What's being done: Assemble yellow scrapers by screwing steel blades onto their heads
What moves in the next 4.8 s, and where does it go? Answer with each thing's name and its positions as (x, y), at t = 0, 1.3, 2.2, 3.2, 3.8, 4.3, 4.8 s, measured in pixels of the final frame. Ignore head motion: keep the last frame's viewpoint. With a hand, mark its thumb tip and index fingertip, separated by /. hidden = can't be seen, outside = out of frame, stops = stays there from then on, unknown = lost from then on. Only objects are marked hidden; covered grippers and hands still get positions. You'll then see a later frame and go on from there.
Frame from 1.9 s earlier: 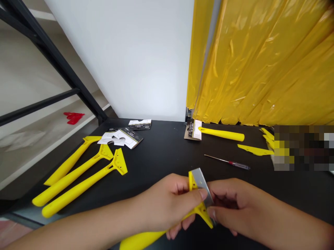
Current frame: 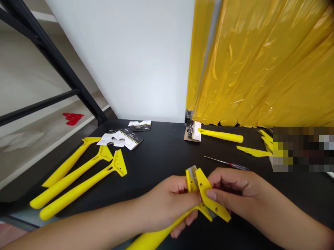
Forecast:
steel scraper blade: (195, 176) (209, 195) (212, 198) (207, 188) (209, 189) (210, 190) (207, 186)
yellow blade clamp plate: (211, 196) (206, 196) (207, 200) (205, 194) (203, 191) (204, 193) (201, 190)
left hand: (212, 198)/(202, 211) (211, 201)/(203, 210) (215, 204)/(204, 222) (208, 202)/(203, 213) (210, 197)/(203, 207) (209, 202)/(205, 211) (208, 201)/(200, 210)
right hand: (200, 190)/(208, 203) (195, 188)/(213, 198) (203, 184)/(210, 200) (200, 185)/(202, 196) (200, 182)/(208, 199) (204, 185)/(212, 204) (200, 180)/(207, 199)

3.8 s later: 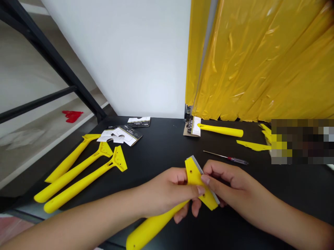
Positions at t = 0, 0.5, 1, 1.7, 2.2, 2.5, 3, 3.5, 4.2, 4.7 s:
yellow scraper handle: (168, 214) (168, 216) (166, 215) (194, 183) (168, 210) (173, 201) (172, 202) (163, 194) (165, 195) (172, 195)
steel scraper blade: (207, 182) (208, 183) (205, 180) (202, 174) (203, 150) (196, 159) (194, 159) (183, 148) (187, 150) (191, 154)
yellow blade clamp plate: (201, 184) (202, 186) (199, 183) (198, 181) (199, 160) (192, 167) (191, 167) (182, 154) (184, 158) (189, 162)
left hand: (208, 190)/(201, 200) (207, 195)/(203, 203) (206, 193)/(198, 202) (187, 186)/(191, 187) (197, 166)/(172, 134) (197, 165)/(195, 187) (198, 167)/(189, 188) (191, 153)/(182, 172) (192, 156)/(184, 174) (195, 159)/(187, 180)
right hand: (197, 176)/(206, 192) (202, 178)/(210, 197) (197, 173)/(205, 192) (202, 196)/(209, 210) (212, 165)/(214, 181) (204, 172)/(213, 195) (205, 168)/(213, 192) (218, 173)/(211, 175) (208, 171)/(205, 175) (206, 163)/(208, 177)

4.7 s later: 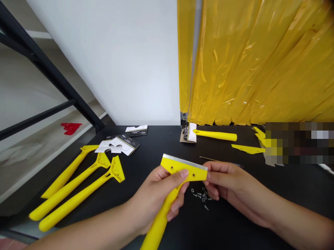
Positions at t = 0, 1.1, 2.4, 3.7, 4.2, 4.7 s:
yellow scraper handle: (167, 205) (170, 207) (167, 205) (160, 207) (159, 205) (160, 210)
steel scraper blade: (185, 162) (191, 165) (181, 157) (175, 157) (176, 156) (178, 158)
yellow blade clamp plate: (184, 170) (188, 174) (181, 164) (175, 164) (175, 164) (177, 167)
left hand: (189, 167)/(183, 188) (191, 170)/(188, 195) (183, 162)/(182, 186) (181, 164)/(176, 179) (181, 162)/(177, 183) (181, 165)/(179, 190)
right hand: (199, 170)/(204, 184) (200, 184)/(200, 186) outside unknown

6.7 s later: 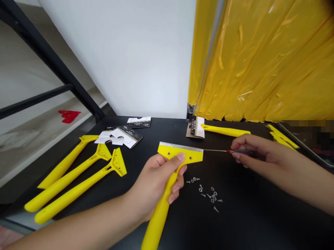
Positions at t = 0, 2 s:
steel scraper blade: (181, 147) (188, 155)
yellow blade clamp plate: (180, 154) (186, 163)
small red and blue screwdriver: (230, 151) (248, 159)
left hand: (187, 152)/(182, 176) (191, 160)/(185, 180)
right hand: (231, 154)/(233, 151) (265, 154)/(262, 149)

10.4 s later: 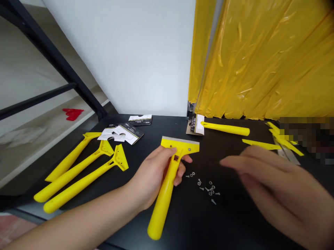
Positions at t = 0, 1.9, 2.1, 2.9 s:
yellow scraper handle: (168, 185) (176, 189) (177, 191) (181, 212)
steel scraper blade: (181, 140) (207, 153) (209, 155) (231, 181)
left hand: (180, 148)/(185, 152) (202, 163)/(199, 175) (203, 165)/(200, 176) (217, 186)/(211, 196)

